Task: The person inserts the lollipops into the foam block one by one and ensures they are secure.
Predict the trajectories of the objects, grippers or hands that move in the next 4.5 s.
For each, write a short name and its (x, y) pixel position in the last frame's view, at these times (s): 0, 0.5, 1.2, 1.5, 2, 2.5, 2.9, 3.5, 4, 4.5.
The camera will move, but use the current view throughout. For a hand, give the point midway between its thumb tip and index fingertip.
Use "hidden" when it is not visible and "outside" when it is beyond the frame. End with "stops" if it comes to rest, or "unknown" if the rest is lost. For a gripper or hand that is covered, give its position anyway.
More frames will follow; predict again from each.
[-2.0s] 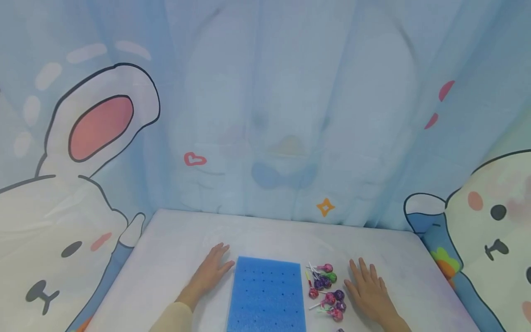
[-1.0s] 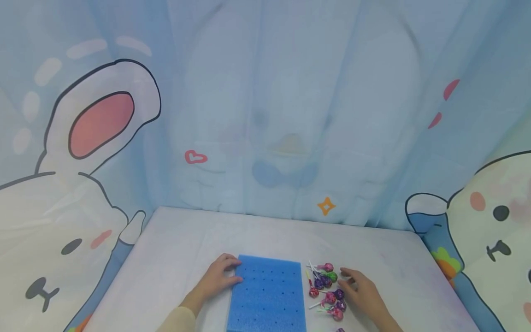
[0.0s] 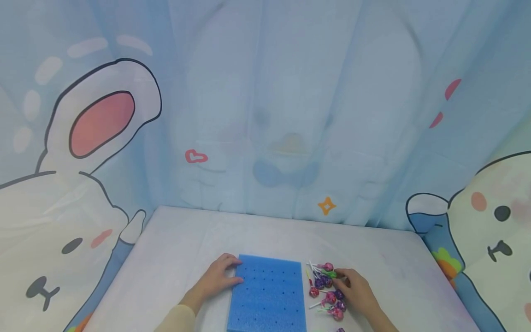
green and red lollipop: (334, 275) (335, 274) (330, 262) (325, 257) (320, 254) (307, 248) (291, 246) (266, 250) (259, 256) (259, 257)
right hand: (347, 273) (347, 272) (343, 258) (338, 253) (334, 250) (322, 244) (306, 241) (282, 246) (275, 251) (272, 254)

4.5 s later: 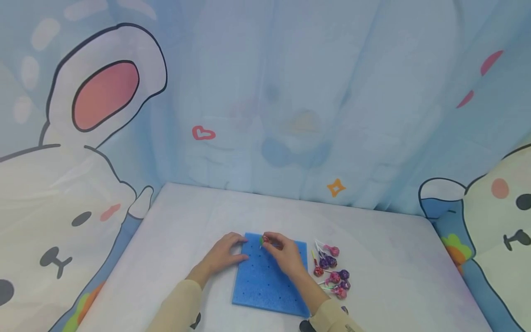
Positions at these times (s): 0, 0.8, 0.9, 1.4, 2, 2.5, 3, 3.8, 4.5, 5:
right hand: (278, 236) (278, 237) (277, 237) (283, 235) (313, 227) (337, 227) (351, 230) (352, 240) (349, 244) (348, 247)

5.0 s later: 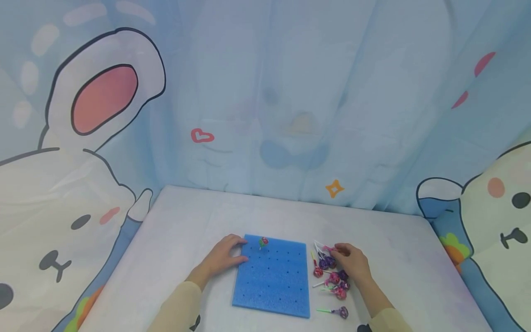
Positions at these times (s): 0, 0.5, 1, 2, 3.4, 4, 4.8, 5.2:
pink lollipop: (334, 251) (334, 250) (334, 245) (330, 238) (293, 238) (284, 242) (275, 242) (273, 241)
right hand: (347, 247) (347, 247) (347, 243) (341, 234) (304, 235) (295, 237) (287, 239) (285, 239)

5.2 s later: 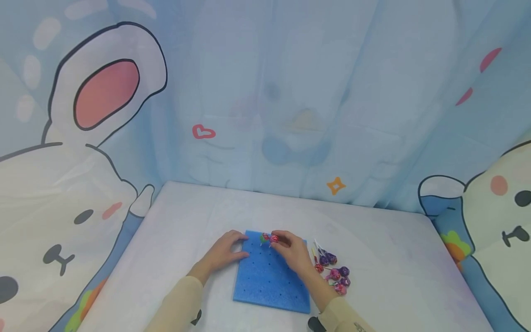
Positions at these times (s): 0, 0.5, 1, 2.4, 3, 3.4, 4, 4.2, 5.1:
right hand: (286, 236) (286, 236) (288, 236) (328, 237) (344, 243) (347, 249) stops

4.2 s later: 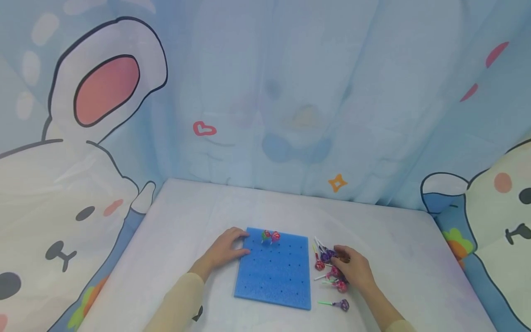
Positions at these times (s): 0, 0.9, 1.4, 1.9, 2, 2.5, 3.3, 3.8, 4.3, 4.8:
purple lollipop: (334, 255) (335, 251) (336, 243) (329, 239) (328, 238) (323, 235) (311, 229) (294, 230) (290, 236) (285, 235)
right hand: (346, 250) (348, 249) (348, 242) (343, 237) (342, 236) (337, 232) (326, 228) (310, 228) (305, 233) (300, 233)

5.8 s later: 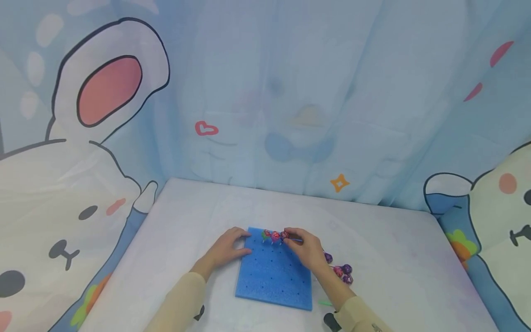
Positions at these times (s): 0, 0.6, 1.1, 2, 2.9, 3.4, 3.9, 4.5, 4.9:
purple lollipop: (329, 258) (329, 258) (329, 258) (329, 258) (327, 257) (328, 255) (327, 253) (327, 244) (327, 241)
right hand: (299, 233) (304, 232) (314, 233) (346, 243) (342, 252) (340, 253) (339, 251) (341, 241) (341, 238)

